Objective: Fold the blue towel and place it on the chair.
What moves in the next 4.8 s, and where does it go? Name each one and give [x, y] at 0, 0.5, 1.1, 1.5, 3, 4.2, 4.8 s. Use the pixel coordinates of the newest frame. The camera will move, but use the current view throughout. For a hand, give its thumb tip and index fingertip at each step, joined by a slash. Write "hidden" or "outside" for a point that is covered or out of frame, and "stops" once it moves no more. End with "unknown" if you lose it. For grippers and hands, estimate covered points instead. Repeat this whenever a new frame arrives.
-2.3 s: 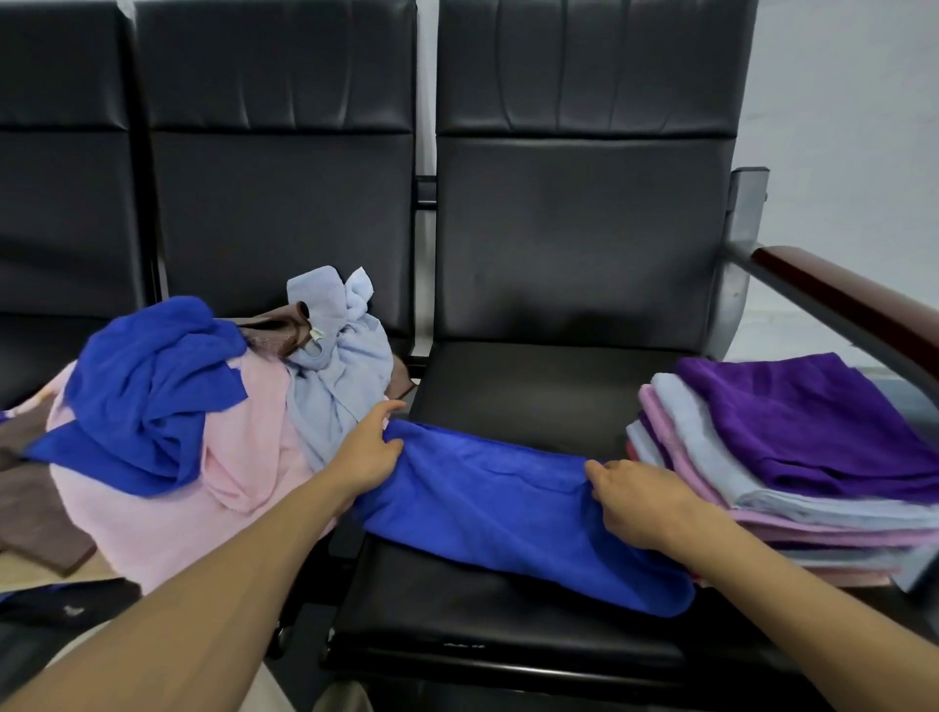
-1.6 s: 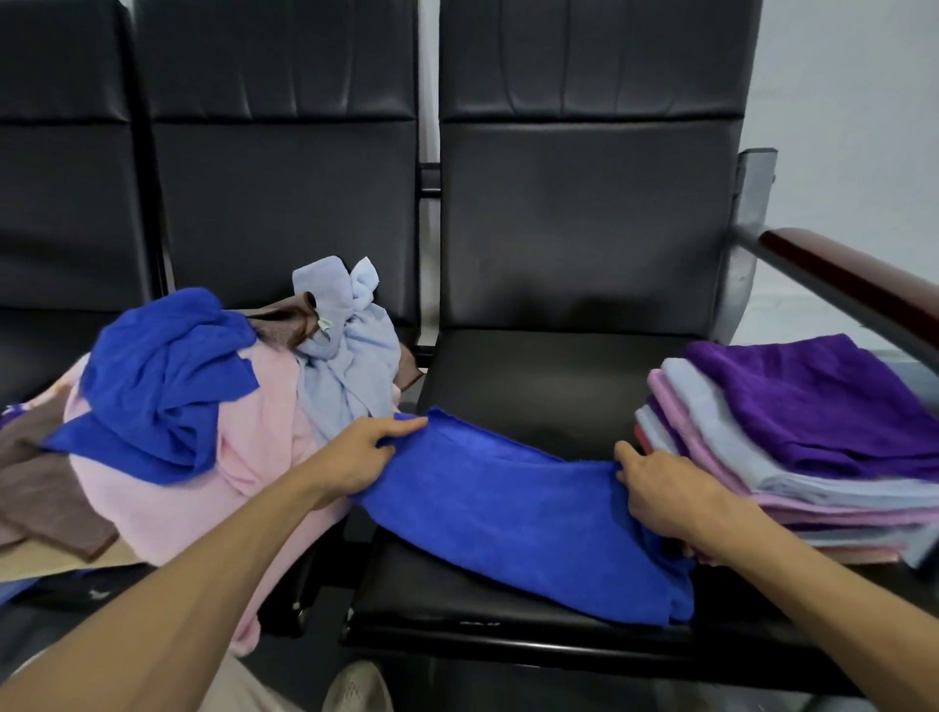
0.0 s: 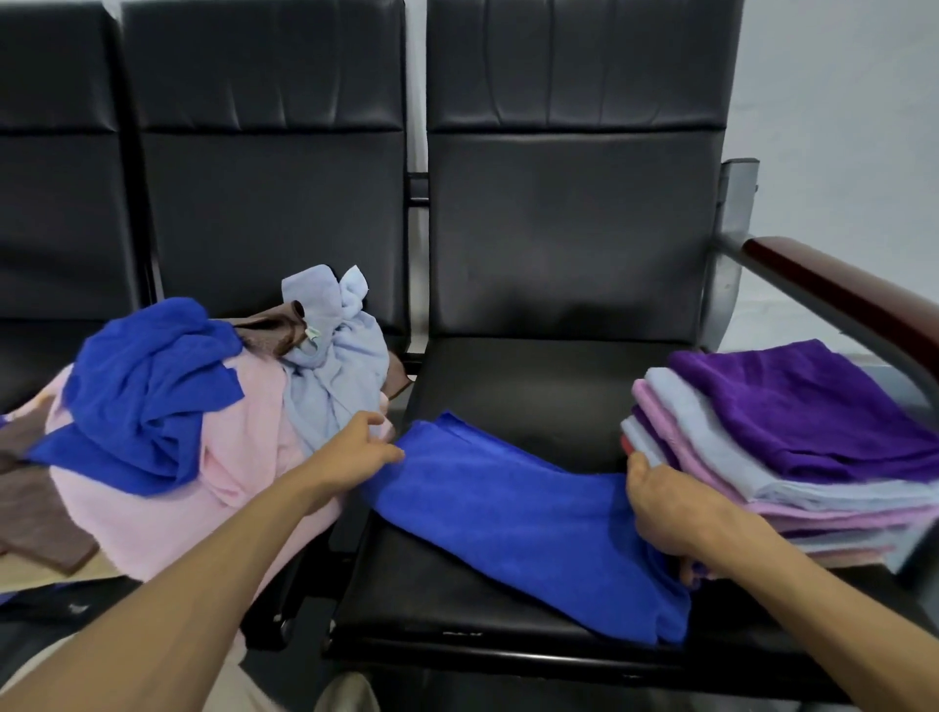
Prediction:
blue towel: [521, 526] [517, 548] [518, 536] [489, 537] [460, 522] [451, 501] [440, 502]
left hand: [400, 453]/[388, 417] [388, 489]/[382, 499] [393, 452]/[383, 452] [370, 449]/[357, 454] [440, 467]/[443, 460] [553, 569]/[505, 569] [559, 553]/[516, 573]

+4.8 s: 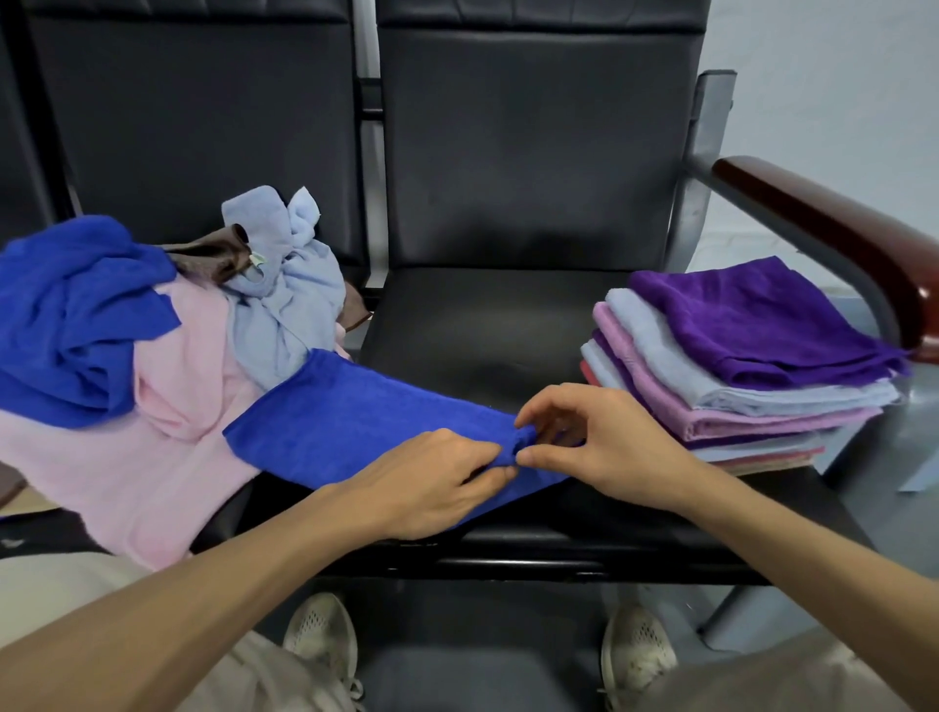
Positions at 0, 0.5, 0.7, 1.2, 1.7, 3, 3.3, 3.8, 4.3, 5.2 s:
blue towel: [393, 421] [398, 423] [411, 434] [422, 459] [454, 476] [497, 487] [498, 501] [481, 471] [502, 359] [793, 303]
left hand: [513, 466]/[472, 487] [527, 488]/[497, 498] [522, 513]/[536, 517] [316, 383]/[337, 360] [338, 404]/[352, 365] [516, 427]/[532, 387] [540, 459]/[560, 415] [434, 453]/[397, 442] [433, 342]/[426, 341] [663, 304]/[632, 282]
right hand: [517, 459]/[517, 432] [539, 463]/[546, 453] [537, 444]/[553, 453] [476, 472]/[480, 433] [482, 487]/[486, 463] [571, 367]/[562, 373] [574, 400]/[570, 409] [523, 476]/[563, 454] [550, 353]/[563, 336] [822, 280]/[798, 224]

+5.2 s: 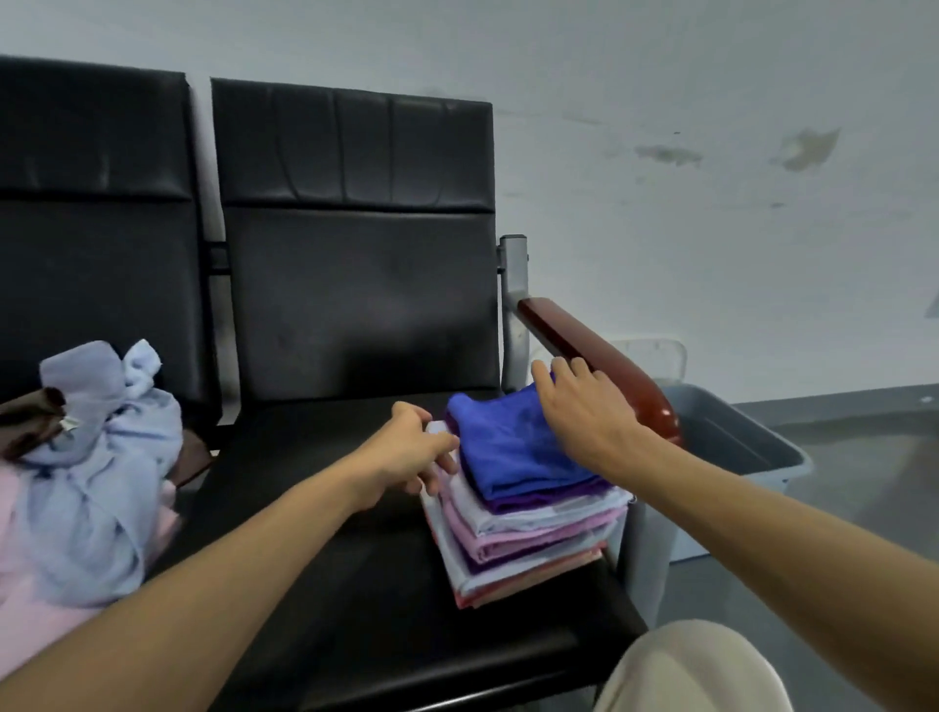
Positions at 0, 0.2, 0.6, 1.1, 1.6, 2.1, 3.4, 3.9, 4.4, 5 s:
blue towel: [516, 443] [491, 477] [484, 447] stops
blue towel: outside outside outside outside outside [146, 593] [301, 573] [293, 555] [249, 423] [265, 599]
left hand: [453, 440]/[431, 421] [322, 440]/[307, 417] outside outside outside [197, 486]/[215, 464] [303, 488]/[304, 498] [150, 483]/[181, 488] [144, 359]/[148, 340] [130, 573]/[130, 588]
right hand: [565, 408]/[541, 367] [461, 414]/[447, 389] [48, 503]/[70, 465] outside outside [240, 415]/[216, 428] [373, 466]/[365, 473] [404, 442]/[389, 449] [392, 360]/[374, 347] [384, 595]/[377, 597]

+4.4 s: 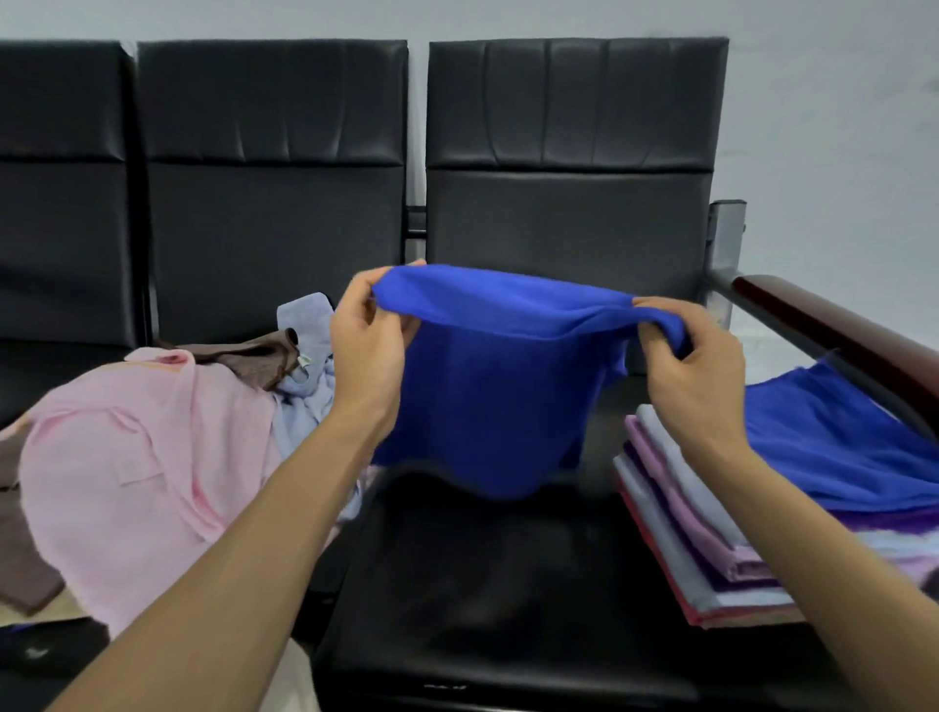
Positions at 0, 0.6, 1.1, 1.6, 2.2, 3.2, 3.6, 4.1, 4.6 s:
blue towel: [506, 374] [517, 566] [481, 559] [475, 554] [465, 554] [458, 572] [429, 570] [520, 587] [537, 581]
left hand: [406, 301]/[416, 282] [383, 500]/[387, 515] [369, 472]/[384, 491] [359, 485]/[368, 505] [373, 507]/[360, 514] [375, 527]/[387, 463] [352, 508]/[381, 494] [492, 489]/[515, 457] [541, 494]/[559, 472]
right hand: [648, 324]/[631, 307] [632, 587]/[622, 587] [566, 485]/[575, 503] [591, 492]/[605, 463] [499, 574]/[490, 506] [503, 585]/[500, 521] [471, 587]/[472, 517] [594, 509]/[576, 501] [584, 554]/[563, 495]

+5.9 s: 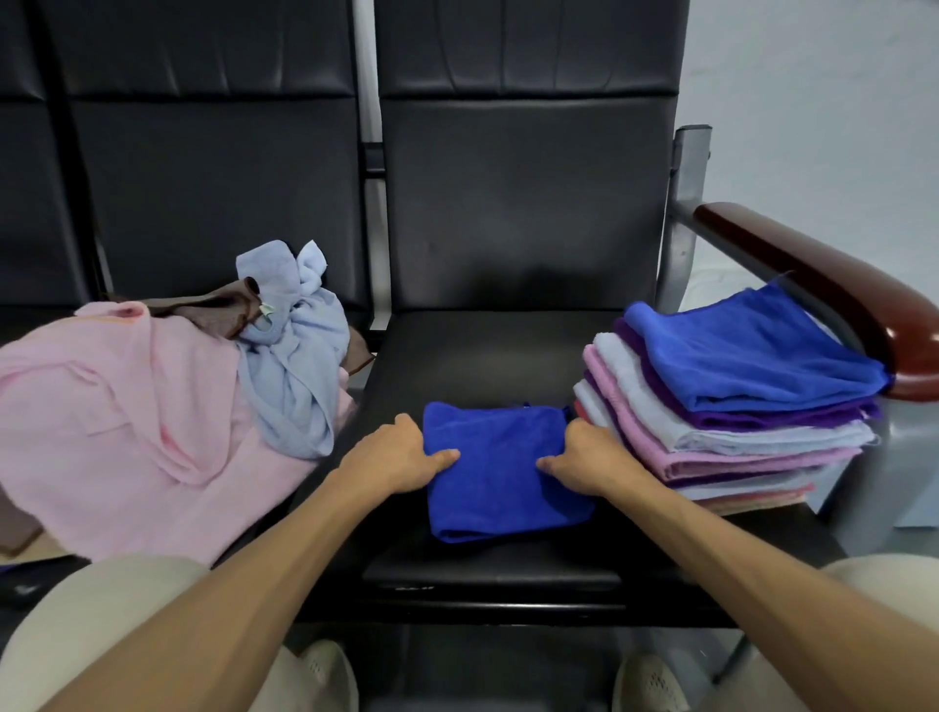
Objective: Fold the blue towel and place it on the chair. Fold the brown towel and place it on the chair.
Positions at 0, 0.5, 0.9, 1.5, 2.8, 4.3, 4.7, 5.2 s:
blue towel: [502, 470] [454, 456] [456, 466] [588, 336] [759, 336] stops
pink striped towel: [132, 426] [132, 426] [132, 426] [132, 426] [132, 426] [98, 441] [128, 449] [123, 430]
left hand: [453, 449]/[406, 436] [401, 412]/[411, 412] [393, 456]/[429, 428] [530, 346]/[509, 268] [335, 369]/[350, 362] [31, 363]/[58, 371] [40, 403]/[68, 397] [100, 378]/[54, 339]
right hand: [542, 454]/[565, 449] [491, 434]/[486, 441] [508, 450]/[479, 425] [622, 320]/[618, 257] [449, 360]/[448, 340] [82, 401]/[70, 418] [195, 371]/[186, 368] [208, 346]/[203, 359]

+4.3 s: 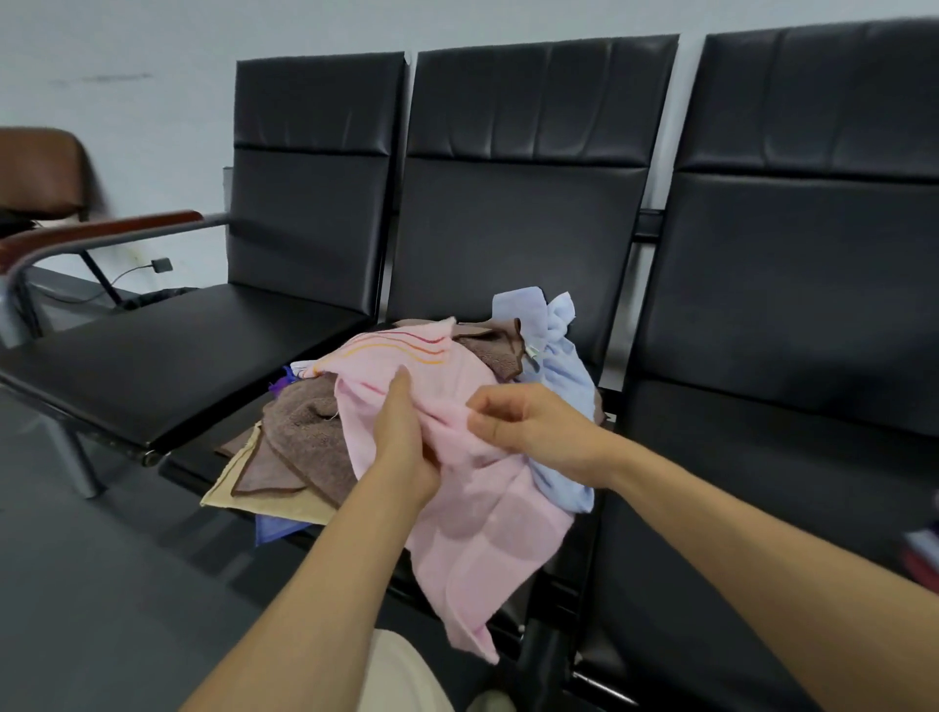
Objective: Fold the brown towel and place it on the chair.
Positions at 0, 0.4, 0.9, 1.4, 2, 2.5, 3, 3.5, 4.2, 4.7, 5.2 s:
brown towel: [491, 345] [491, 345] [484, 342] [598, 364] [814, 594] [856, 589] [871, 600] [831, 551] [787, 573] [782, 430] [762, 582]
left hand: [415, 374]/[431, 386] [406, 406]/[412, 403] [448, 396]/[418, 355] [561, 369]/[571, 340] [883, 550]/[896, 504] outside outside [934, 552]/[923, 495] [648, 461]/[642, 483] [711, 318]/[720, 320] [653, 454]/[654, 467]
right hand: [467, 422]/[471, 438] [503, 405]/[494, 400] [501, 380]/[498, 393] [674, 334]/[668, 317] [919, 469]/[935, 454] outside outside outside outside outside [922, 707]/outside

